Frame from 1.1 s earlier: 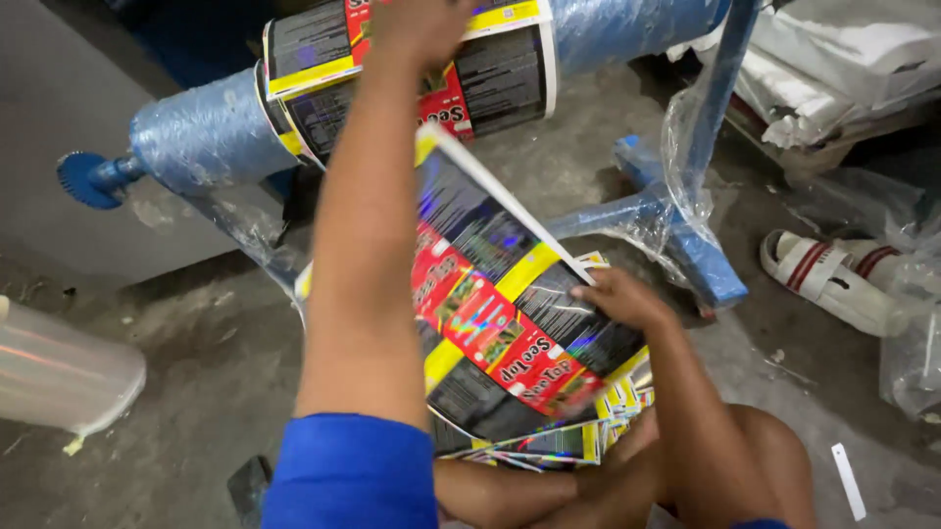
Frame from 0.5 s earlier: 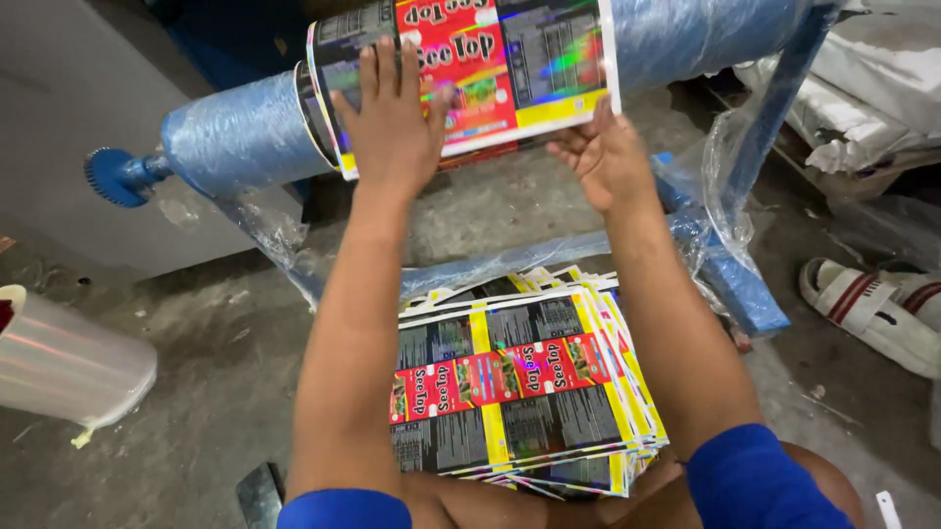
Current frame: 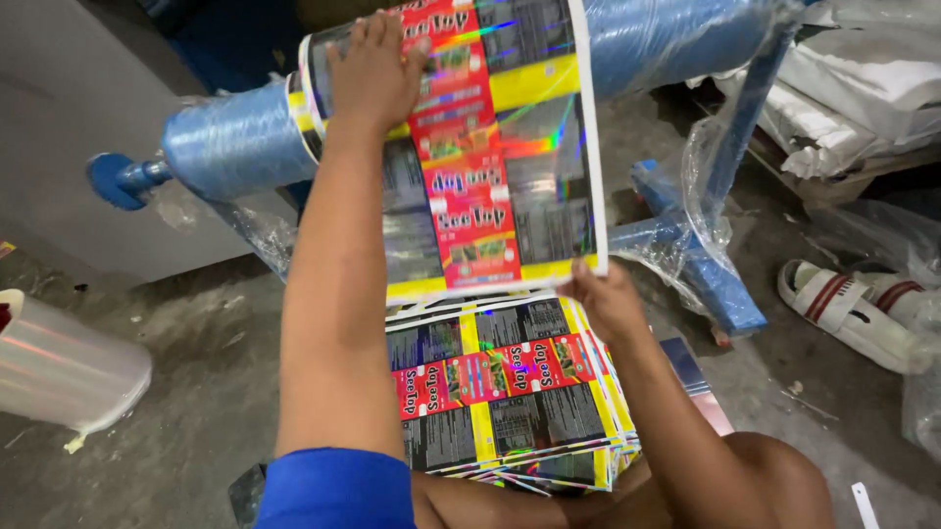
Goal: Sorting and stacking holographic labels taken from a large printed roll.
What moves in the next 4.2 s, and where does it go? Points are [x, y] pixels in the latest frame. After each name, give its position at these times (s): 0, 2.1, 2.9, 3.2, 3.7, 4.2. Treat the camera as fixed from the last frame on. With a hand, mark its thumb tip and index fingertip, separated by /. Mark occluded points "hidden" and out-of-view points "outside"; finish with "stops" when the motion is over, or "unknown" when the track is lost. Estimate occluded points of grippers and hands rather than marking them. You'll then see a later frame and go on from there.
roll of printed holographic labels: [438, 66] [422, 103] [442, 96] [433, 90] [447, 105] [425, 69]
holographic SeeTop label sheet: [459, 129] [489, 363] [478, 377] stops
holographic SeeTop label sheet: hidden hidden [447, 62] [439, 66] [443, 91] [450, 151]
left hand: [422, 50]/[390, 12] [443, 39]/[425, 41] [421, 81]/[394, 58] [426, 106]/[394, 81] [412, 113]/[387, 81] [402, 34]/[376, 5]
right hand: [582, 262]/[577, 264] [575, 310]/[567, 292] [598, 96]/[591, 88] [586, 100]/[571, 105] [607, 144]/[601, 142] [600, 222]/[588, 206]

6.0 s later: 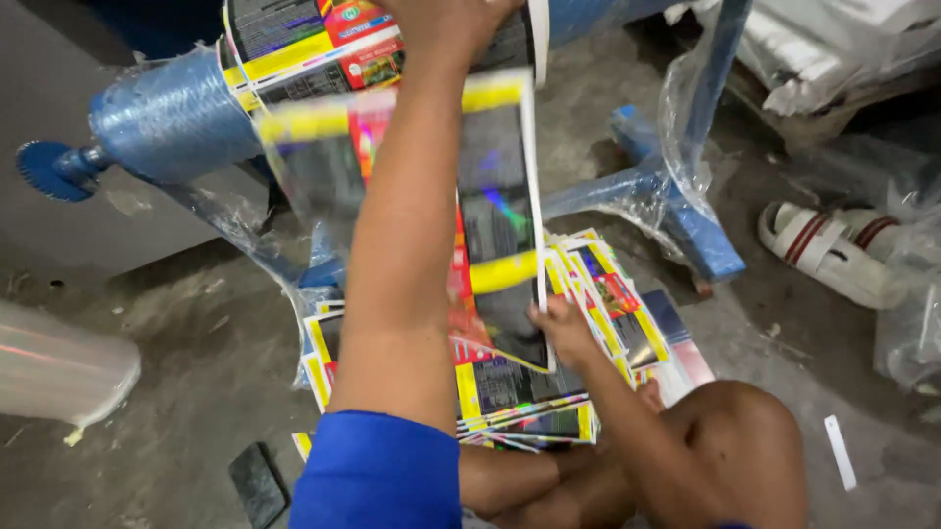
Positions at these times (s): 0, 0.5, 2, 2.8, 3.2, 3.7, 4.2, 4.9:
roll of printed holographic labels: [406, 62] [427, 76] [415, 61] [425, 20] [448, 35] [441, 68] [414, 68] [408, 55]
holographic SeeTop label sheet: [456, 257] [504, 348] [463, 370] [463, 370] [463, 370] hidden hidden hidden
holographic SeeTop label sheet: hidden hidden [454, 178] [471, 242] [470, 260] [469, 349] [438, 385] [438, 385]
holographic SeeTop label sheet: hidden hidden hidden hidden hidden [449, 19] [412, 45] [437, 155]
right hand: [538, 312]/[533, 307] [540, 271]/[525, 259] [561, 215]/[555, 202] [618, 294]/[601, 269] [570, 312]/[565, 317] [552, 289]/[555, 284] [567, 77]/[558, 77] [616, 259]/[594, 234]

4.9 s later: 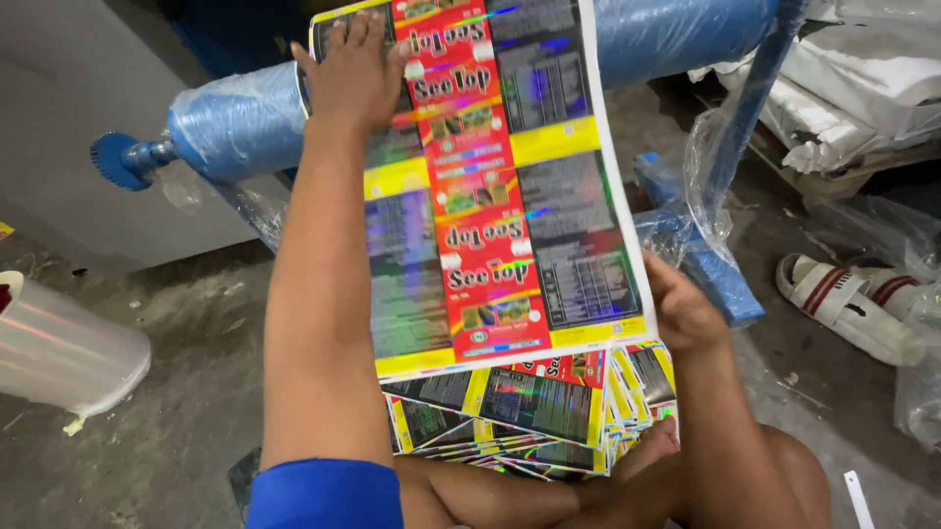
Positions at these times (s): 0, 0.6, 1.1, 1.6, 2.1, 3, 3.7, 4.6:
roll of printed holographic labels: [441, 66] [425, 19] [429, 51] [440, 68] [451, 84] [435, 54] [445, 11] [430, 20]
holographic SeeTop label sheet: [473, 162] [481, 203] [489, 267] [487, 267] [522, 349] [505, 351] stops
holographic SeeTop label sheet: hidden hidden hidden hidden [469, 41] [453, 92] [488, 198] [469, 236]
left hand: [403, 49]/[373, 12] [405, 17]/[384, 17] [546, 26]/outside unknown
right hand: [637, 270]/[614, 245] [627, 207]/[612, 184] [594, 298]/[583, 287] [567, 303]/[563, 301] [562, 275]/[551, 259] [582, 161]/[576, 156] [580, 222]/[574, 215] [559, 283]/[561, 283]

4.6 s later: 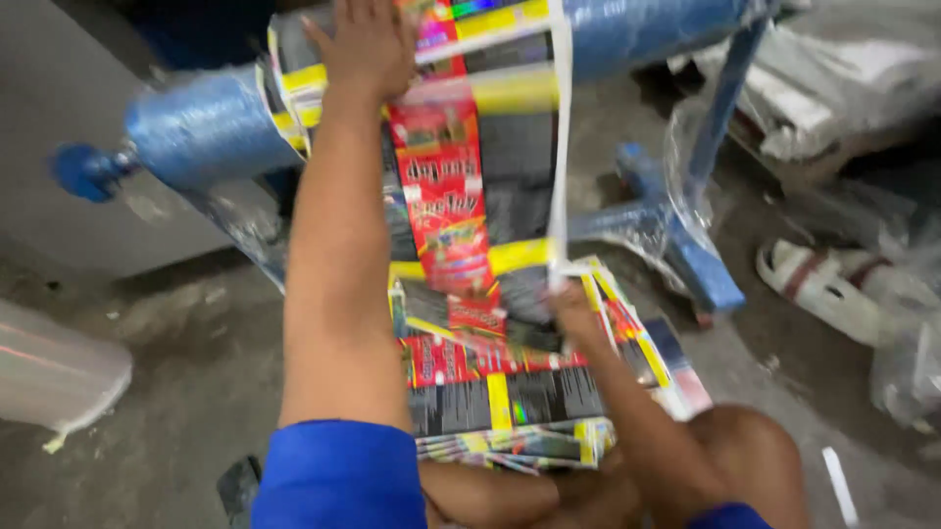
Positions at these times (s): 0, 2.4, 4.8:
roll of printed holographic labels: [419, 51] [439, 56] [563, 58]
holographic SeeTop label sheet: hidden [493, 254] [582, 357]
left hand: [417, 40]/outside [373, 44]/[367, 48] [516, 39]/outside
right hand: [554, 303]/[556, 303] [607, 259]/[596, 249] [709, 109]/[696, 89]

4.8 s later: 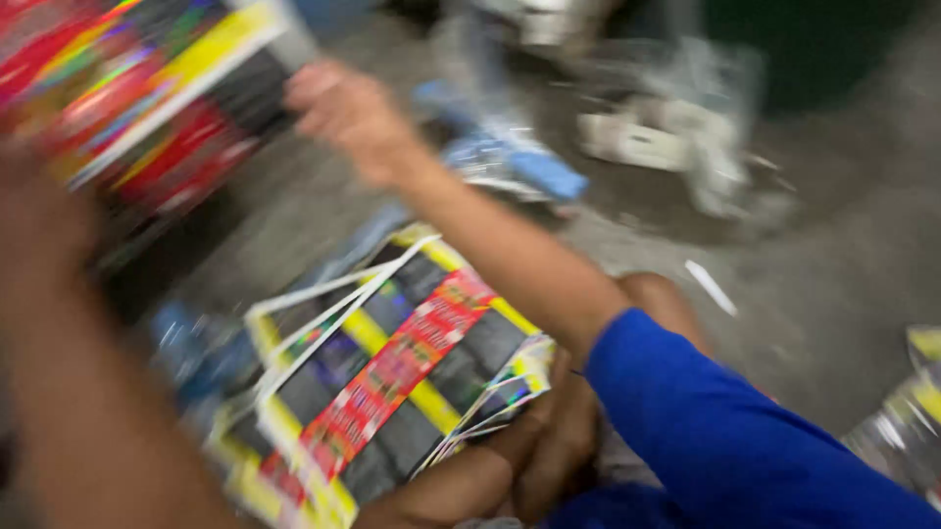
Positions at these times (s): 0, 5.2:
right hand: [326, 94]/[308, 78] [422, 311]/[408, 305]

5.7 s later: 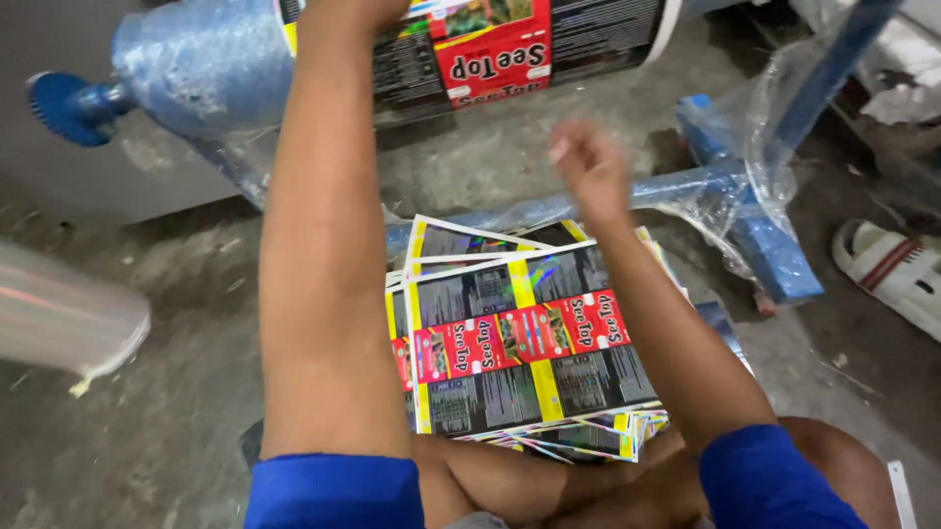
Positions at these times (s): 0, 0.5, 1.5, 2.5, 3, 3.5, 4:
roll of printed holographic labels: hidden hidden outside [320, 50] [295, 48] stops
holographic SeeTop label sheet: hidden outside outside [508, 21] [506, 31] [508, 135] [513, 193]
right hand: [562, 151]/[561, 133] outside outside [681, 130]/[682, 131] [657, 147]/[645, 131] [647, 214]/[639, 207] [634, 219]/[623, 220]

